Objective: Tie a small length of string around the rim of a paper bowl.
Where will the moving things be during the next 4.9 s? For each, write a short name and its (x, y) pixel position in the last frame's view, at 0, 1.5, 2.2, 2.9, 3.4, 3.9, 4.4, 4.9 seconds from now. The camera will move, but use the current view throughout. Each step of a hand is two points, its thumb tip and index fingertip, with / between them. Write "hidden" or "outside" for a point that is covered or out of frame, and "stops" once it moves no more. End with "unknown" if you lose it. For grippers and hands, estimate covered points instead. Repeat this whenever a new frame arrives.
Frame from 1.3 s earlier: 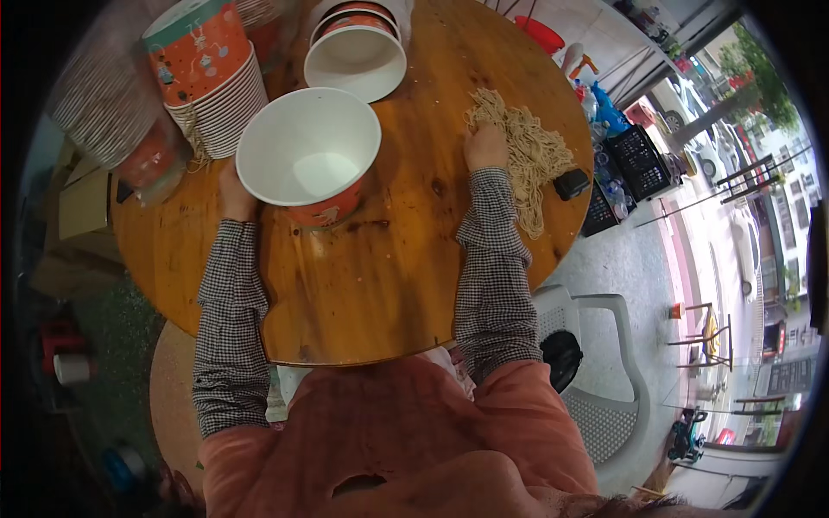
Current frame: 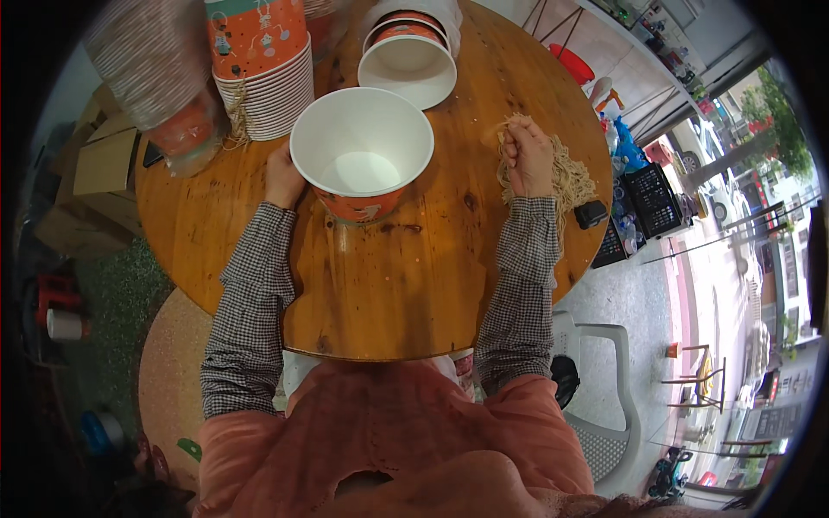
orange and teal paper bowl: (361, 154) (361, 154) (361, 154) (361, 154) (361, 154) (338, 183) (342, 184) (346, 187)
short length of beige twine: hidden (524, 208) (514, 241) (498, 242) (492, 239) stops
left hand: (314, 149)/(313, 137) (453, 220)/(440, 233) (417, 266)/(404, 271) (400, 273)/(396, 267) (344, 208)/(361, 179) (374, 234)/(380, 204) (379, 238)/(387, 205) (387, 249)/(400, 224)
right hand: (515, 120)/(511, 120) (470, 228)/(468, 228) (427, 277)/(421, 265) (418, 278)/(421, 271) (421, 253)/(424, 250) (411, 231)/(417, 226) (408, 241)/(414, 237) (409, 238)/(416, 228)

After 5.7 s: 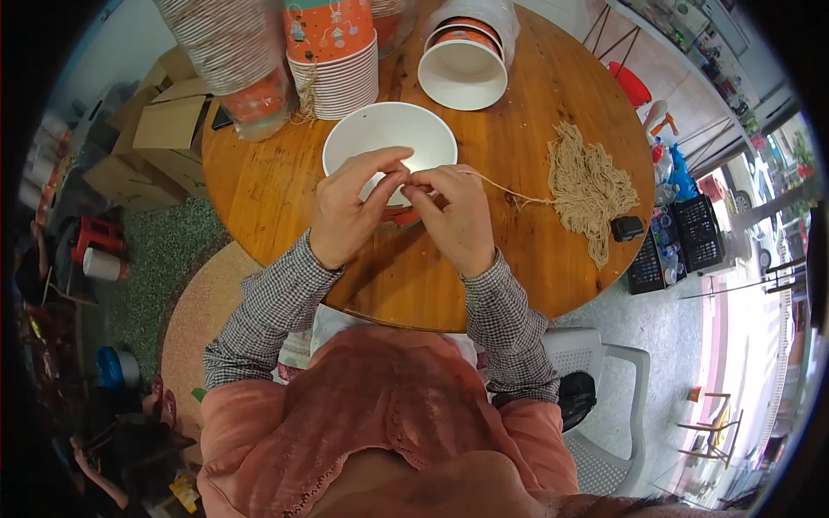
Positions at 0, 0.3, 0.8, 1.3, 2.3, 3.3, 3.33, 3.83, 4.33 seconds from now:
orange and teal paper bowl: (390, 150) (359, 149) (369, 144) (367, 141) (380, 147) (383, 139) (383, 139) stops
short length of beige twine: (495, 184) (492, 172) (512, 174) (459, 215) (439, 203) (419, 188) (419, 189) (423, 207) (422, 205)
left hand: (395, 175)/(403, 149) (397, 181)/(396, 143) (417, 185)/(415, 180) (415, 175)/(414, 181) (426, 180)/(423, 184) (409, 173)/(407, 173) (411, 173)/(410, 174) (419, 180)/(420, 185) (414, 179)/(416, 173)
right hand: (409, 195)/(415, 183) (408, 164)/(410, 160) (432, 157)/(425, 148) (573, 159)/(578, 158) (452, 155)/(449, 150) (448, 190)/(446, 180) (440, 189)/(439, 179) (429, 170)/(428, 167) (427, 181)/(428, 178)

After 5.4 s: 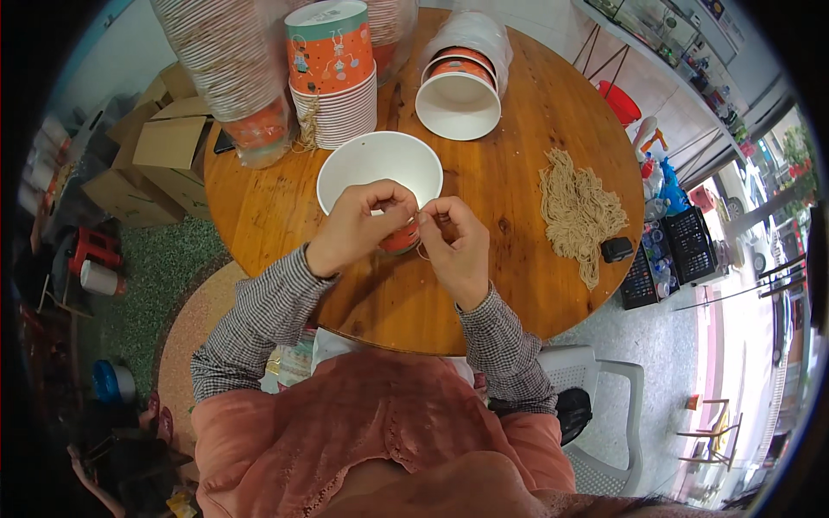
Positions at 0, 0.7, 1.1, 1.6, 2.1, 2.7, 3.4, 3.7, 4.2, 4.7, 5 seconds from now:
orange and teal paper bowl: (381, 177) (376, 181) (384, 184) (383, 176) (383, 177) (383, 180) (386, 179) (392, 191) (386, 209) (390, 197) (390, 197)
short length of beige twine: (420, 241) (422, 236) (424, 241) (426, 245) (419, 223) (418, 234) (433, 256) (475, 234) (509, 250) (448, 245) (394, 243)
left hand: (410, 209)/(411, 207) (416, 204)/(424, 214) (422, 212)/(431, 215) (414, 211)/(416, 202) (410, 213)/(409, 202) (412, 221)/(411, 218) (424, 236)/(424, 226) (403, 241)/(402, 237) (336, 253)/(346, 244) (421, 294)/(434, 296) (422, 297)/(421, 288)
right hand: (423, 220)/(426, 217) (434, 220)/(432, 202) (440, 213)/(441, 206) (430, 220)/(431, 215) (427, 221)/(430, 219) (434, 220)/(434, 219) (444, 220)/(447, 204) (520, 220)/(519, 201) (598, 265)/(593, 240) (507, 259)/(499, 247) (475, 278)/(467, 262)

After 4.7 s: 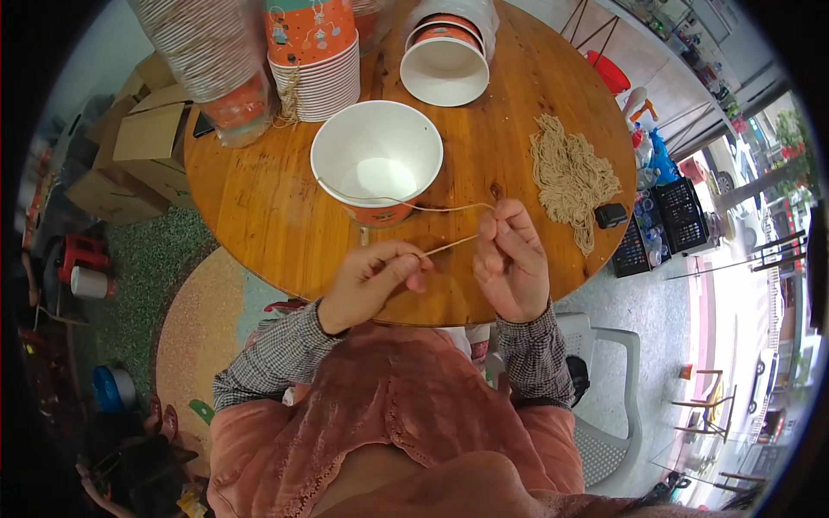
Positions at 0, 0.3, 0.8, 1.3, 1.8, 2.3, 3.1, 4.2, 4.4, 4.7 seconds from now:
short length of beige twine: (443, 210) (385, 210) (416, 250) (422, 255) (427, 257) (446, 153) (417, 172) (357, 179) (384, 184) (381, 166)
left hand: (417, 262)/(430, 264) (418, 265)/(416, 256) (387, 239)/(392, 248) (413, 250)/(406, 249) (418, 256)/(413, 252) (436, 242)/(444, 217) (422, 214)/(414, 185) (402, 213)/(407, 196) (400, 218)/(401, 208) (393, 218)/(390, 211)
right hand: (506, 222)/(497, 210) (471, 243)/(462, 227) (432, 258)/(433, 257) (428, 263)/(433, 258) (442, 261)/(448, 256) (486, 68)/(487, 66) (461, 169)/(458, 168) (416, 211)/(420, 203) (419, 220)/(425, 206) (436, 182)/(438, 172)

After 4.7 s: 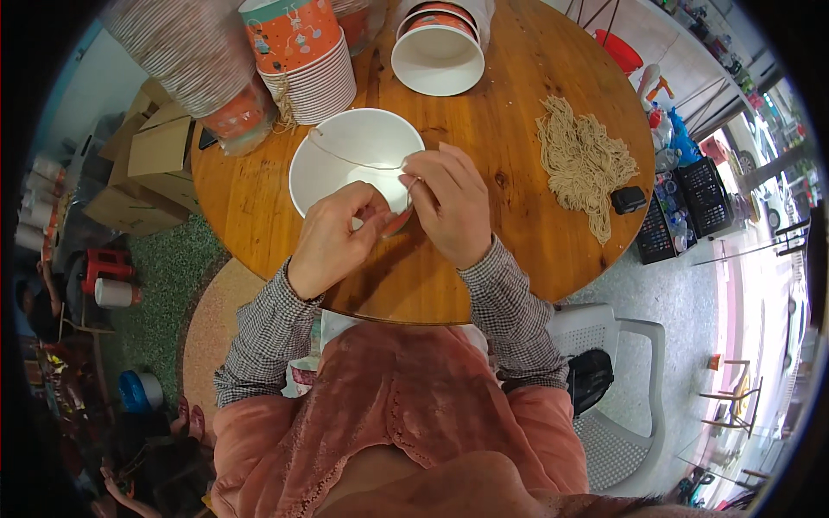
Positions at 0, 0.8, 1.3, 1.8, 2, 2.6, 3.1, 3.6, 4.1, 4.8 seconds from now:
orange and teal paper bowl: (358, 168) (363, 168) (363, 170) (366, 171) (369, 172) (371, 171) (374, 172) (377, 169) (379, 167) (383, 167)
short length of beige twine: (363, 164) (367, 167) (365, 172) (343, 164) (370, 164) (375, 170) (382, 177) (389, 166) (400, 160) (408, 162)
left hand: (383, 216)/(379, 209) (381, 207)/(378, 172) (386, 215)/(382, 212) (385, 206)/(383, 208) (385, 208)/(384, 210) (382, 209)/(378, 206) (367, 194)/(376, 185) (398, 211)/(401, 203) (380, 196)/(384, 189) (388, 200)/(387, 194)
right hand: (421, 176)/(423, 166) (395, 195)/(401, 194) (401, 198)/(406, 202) (429, 201)/(424, 179) (419, 206)/(410, 183) (420, 192)/(424, 193) (420, 197)/(425, 195) (413, 201)/(413, 195) (402, 197)/(395, 196) (406, 203)/(410, 196)

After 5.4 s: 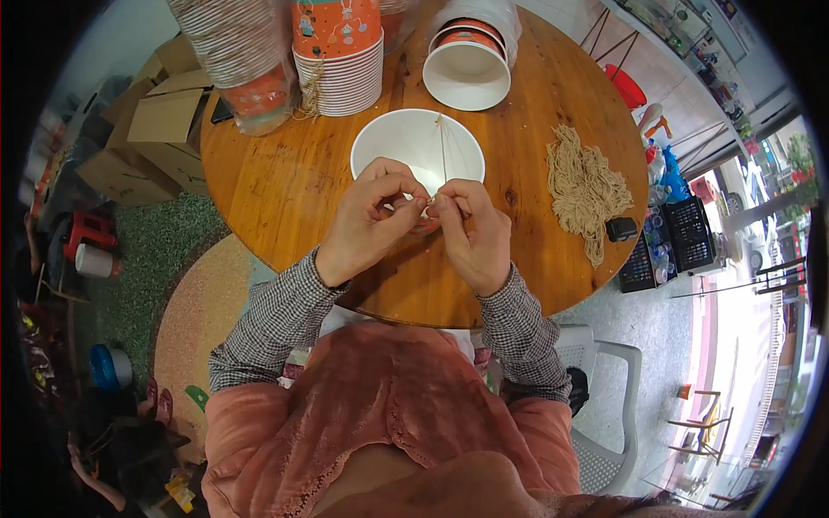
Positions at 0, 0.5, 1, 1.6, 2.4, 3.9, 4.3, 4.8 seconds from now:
orange and teal paper bowl: (418, 168) (413, 167) (415, 169) (416, 171) (417, 168) (447, 102) outside outside
short length of beige twine: (444, 166) (431, 164) (437, 168) (451, 178) (450, 167) (414, 126) (340, 3) (324, 12)
left hand: (420, 204)/(423, 199) (414, 190)/(422, 196) (413, 204)/(418, 197) (390, 221)/(393, 213) (428, 207)/(420, 205) (378, 129)/(376, 117) (380, 95)/(371, 77) (396, 152)/(396, 147)
right hand: (442, 202)/(443, 194) (430, 207)/(432, 194) (437, 208)/(441, 198) (447, 212)/(453, 205) (449, 205)/(448, 188) (461, 182)/(504, 157) (446, 20)/(470, 2) outside

